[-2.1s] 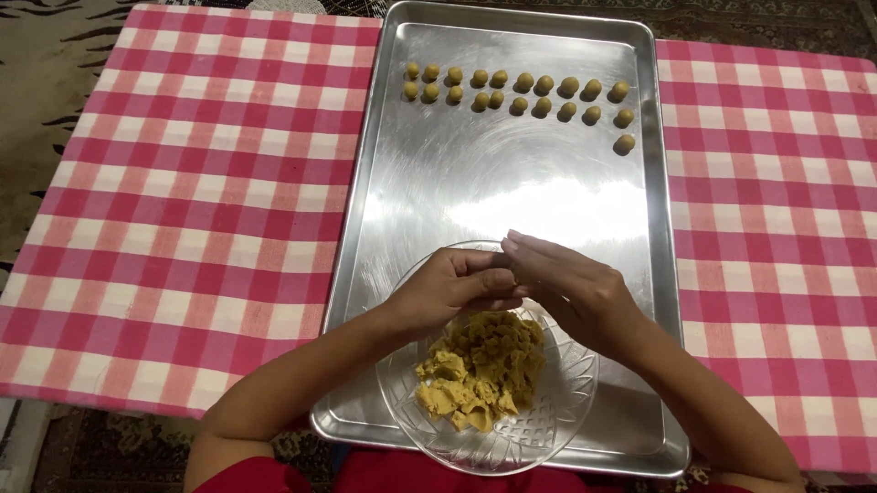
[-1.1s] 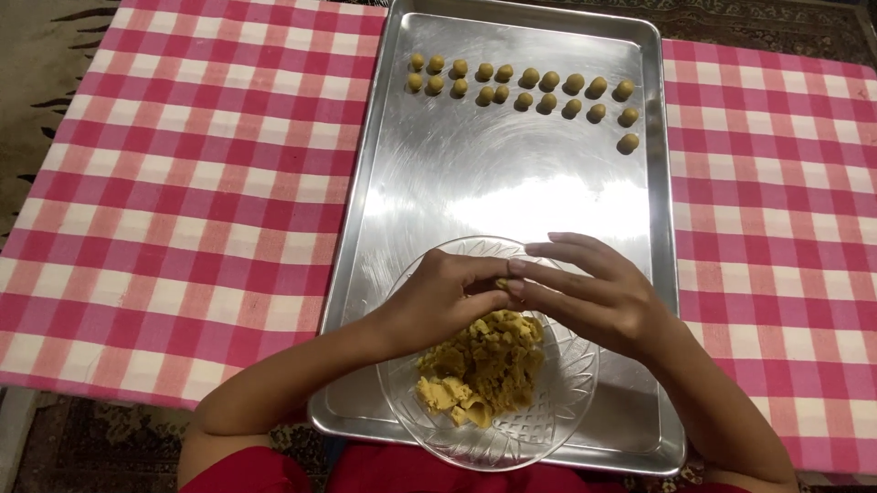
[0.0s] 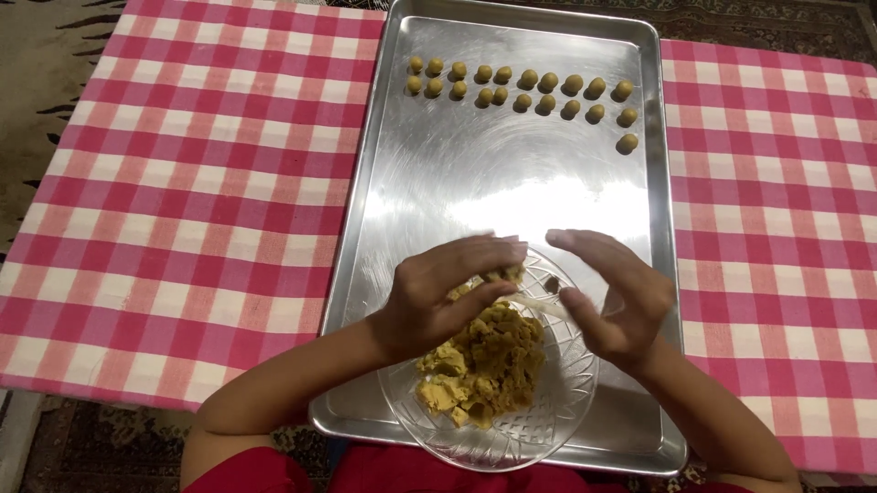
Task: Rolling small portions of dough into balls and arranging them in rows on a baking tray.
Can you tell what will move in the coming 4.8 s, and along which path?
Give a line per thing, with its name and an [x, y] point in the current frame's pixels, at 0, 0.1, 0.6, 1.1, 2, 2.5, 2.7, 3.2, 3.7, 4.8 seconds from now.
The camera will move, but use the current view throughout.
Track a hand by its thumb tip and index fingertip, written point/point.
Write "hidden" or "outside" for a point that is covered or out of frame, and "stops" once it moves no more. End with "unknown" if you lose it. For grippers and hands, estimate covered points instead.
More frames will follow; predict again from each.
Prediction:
small yellow dough ball: [508, 273] [519, 291] [534, 304] hidden hidden hidden hidden [522, 291] [519, 292] hidden
left hand: [513, 289]/[523, 257] [518, 307]/[533, 277] [538, 329]/[555, 284] [539, 322]/[553, 297] [535, 309]/[538, 287] [533, 305]/[546, 278] [531, 304]/[542, 280] [521, 302]/[536, 273] [535, 289]/[544, 267] [529, 298]/[532, 279]
right hand: [560, 279]/[552, 256] [569, 276]/[535, 253] [543, 298]/[497, 297] [538, 300]/[512, 321] [528, 297]/[492, 296] [523, 287]/[498, 292] [524, 289]/[496, 293] [529, 279]/[499, 275] [526, 275]/[497, 268] [528, 283]/[494, 260]

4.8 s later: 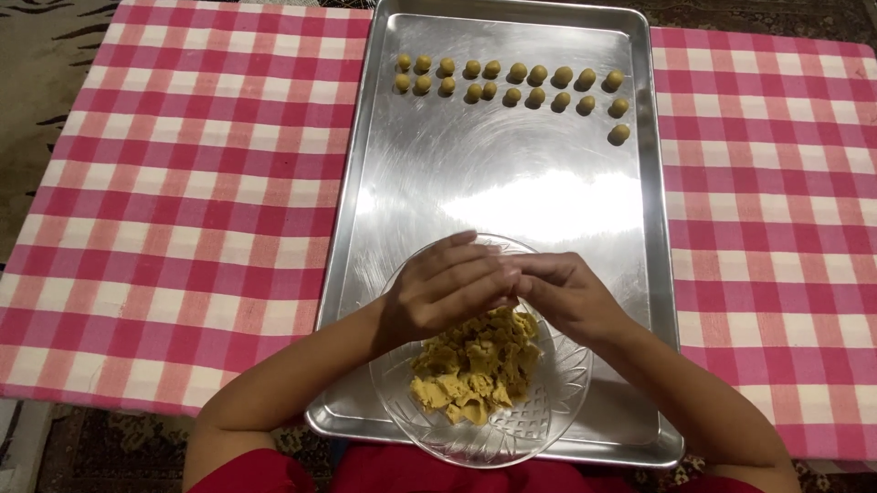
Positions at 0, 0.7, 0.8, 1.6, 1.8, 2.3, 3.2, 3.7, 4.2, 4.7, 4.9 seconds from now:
small yellow dough ball: hidden hidden hidden [510, 295] [510, 280] hidden hidden [505, 276] [503, 290] [506, 285] [507, 284]
left hand: [517, 296]/[518, 277] [518, 293]/[526, 281] [514, 287]/[520, 275] [512, 315]/[522, 275] [513, 292]/[516, 268] [510, 284]/[516, 266] [516, 294]/[519, 265] [512, 291]/[517, 264] stops
right hand: [516, 280]/[482, 258] [516, 276]/[484, 273] [513, 276]/[477, 278] [509, 289]/[487, 289] [508, 284]/[484, 272] [511, 274]/[483, 265] [511, 274]/[484, 270] [517, 272]/[481, 265] [503, 278]/[482, 267] [515, 269]/[482, 271] [514, 266]/[483, 280]

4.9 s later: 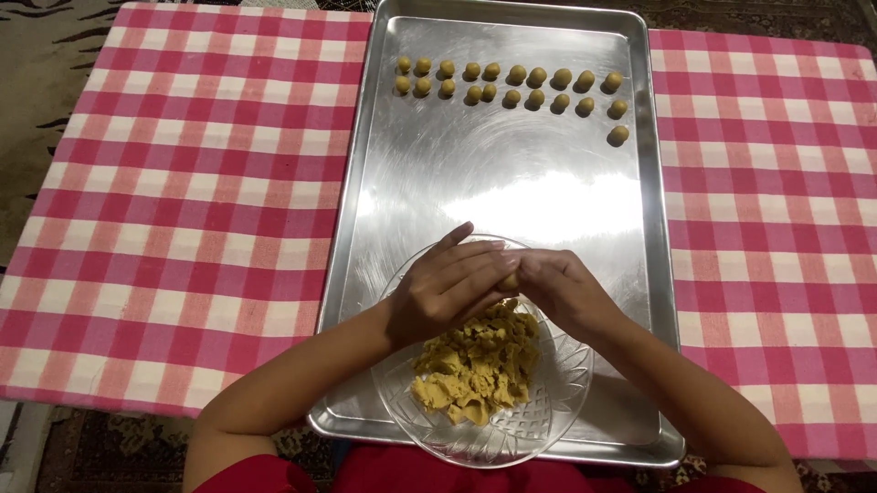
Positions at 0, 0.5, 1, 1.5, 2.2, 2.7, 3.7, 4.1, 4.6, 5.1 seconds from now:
small yellow dough ball: [508, 282] [510, 279] [511, 276] [501, 278] [488, 280] hidden hidden [498, 286] [495, 284] [492, 281]
left hand: [513, 287]/[517, 263] [515, 283]/[519, 259] [514, 285]/[517, 262] [516, 278]/[519, 259] [475, 202]/[536, 210] [501, 237]/[572, 227] [482, 205]/[557, 217] [479, 194]/[556, 212] [469, 199]/[544, 247] [485, 200]/[545, 196]
right hand: [516, 265]/[484, 278] [513, 264]/[490, 269] [508, 279]/[484, 274] [510, 269]/[481, 261] [509, 351]/[503, 236] [507, 371]/[491, 293] [457, 401]/[432, 391] [450, 407]/[430, 409] [475, 378]/[438, 329] [504, 310]/[461, 214]

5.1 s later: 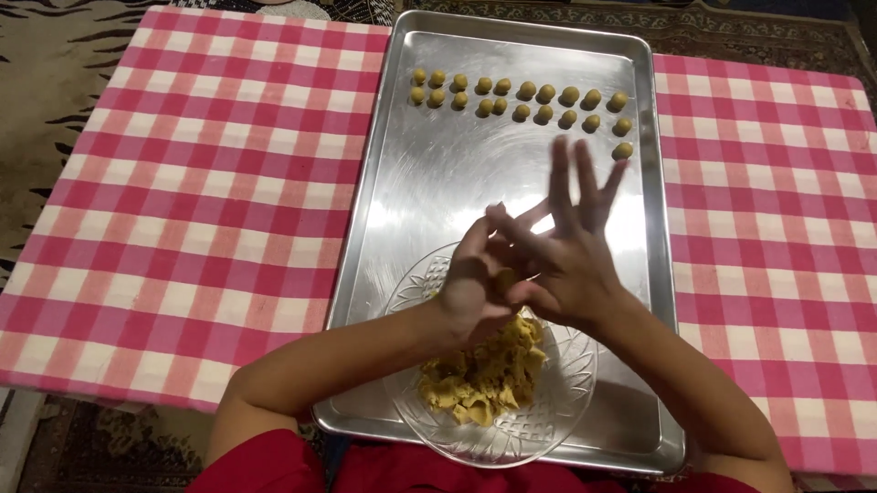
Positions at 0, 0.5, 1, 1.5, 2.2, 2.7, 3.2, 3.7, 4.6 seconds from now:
small yellow dough ball: [504, 282] [525, 303] hidden hidden hidden hidden [520, 273] hidden hidden
left hand: [500, 205]/[556, 205] [520, 240]/[566, 237] [551, 250]/[575, 225] [525, 217]/[582, 219] [518, 224]/[568, 220] [511, 227]/[562, 233] [560, 207]/[547, 218] [490, 194]/[575, 197] [510, 204]/[594, 228]
right hand: [518, 308]/[478, 216] [519, 349]/[505, 251] [471, 451]/[474, 417] [454, 459]/[440, 442] [438, 236]/[439, 203] [449, 403]/[421, 397] [560, 359]/[509, 275] [479, 395]/[465, 359] [469, 371]/[435, 291]

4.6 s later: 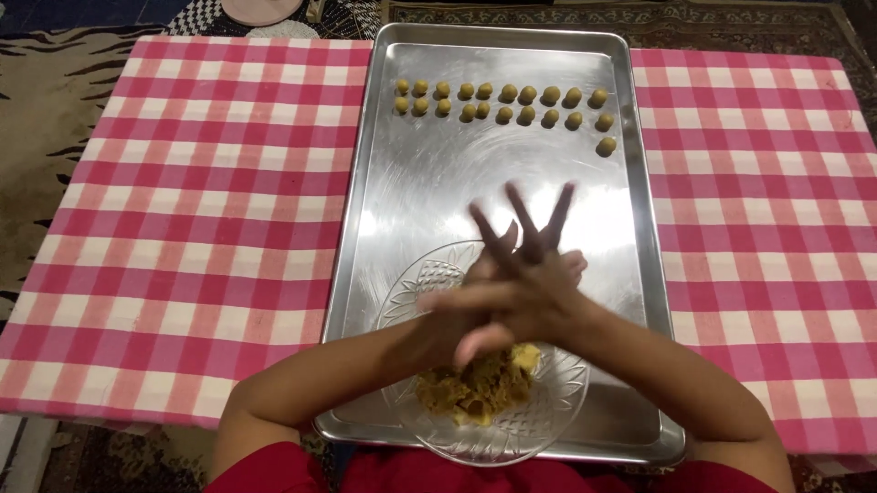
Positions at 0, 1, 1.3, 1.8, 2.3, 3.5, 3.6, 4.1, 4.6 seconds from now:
small yellow dough ball: hidden [490, 289] [490, 293] [467, 279] [468, 279] [495, 270] [503, 265] [525, 237] [582, 178]
left hand: [495, 206]/[578, 225] [504, 220]/[552, 217] [473, 214]/[549, 220] [437, 213]/[511, 211] [439, 215]/[514, 214] [452, 220]/[528, 219] [462, 223]/[530, 220] [513, 239]/[532, 231] [511, 229]/[529, 215]
right hand: [461, 372]/[422, 296] [561, 374]/[520, 288] [486, 321]/[489, 276] [485, 341]/[473, 296] [484, 349]/[470, 290] [490, 275]/[499, 248] [498, 266]/[509, 246] [509, 255]/[534, 224] [577, 175]/[595, 169]

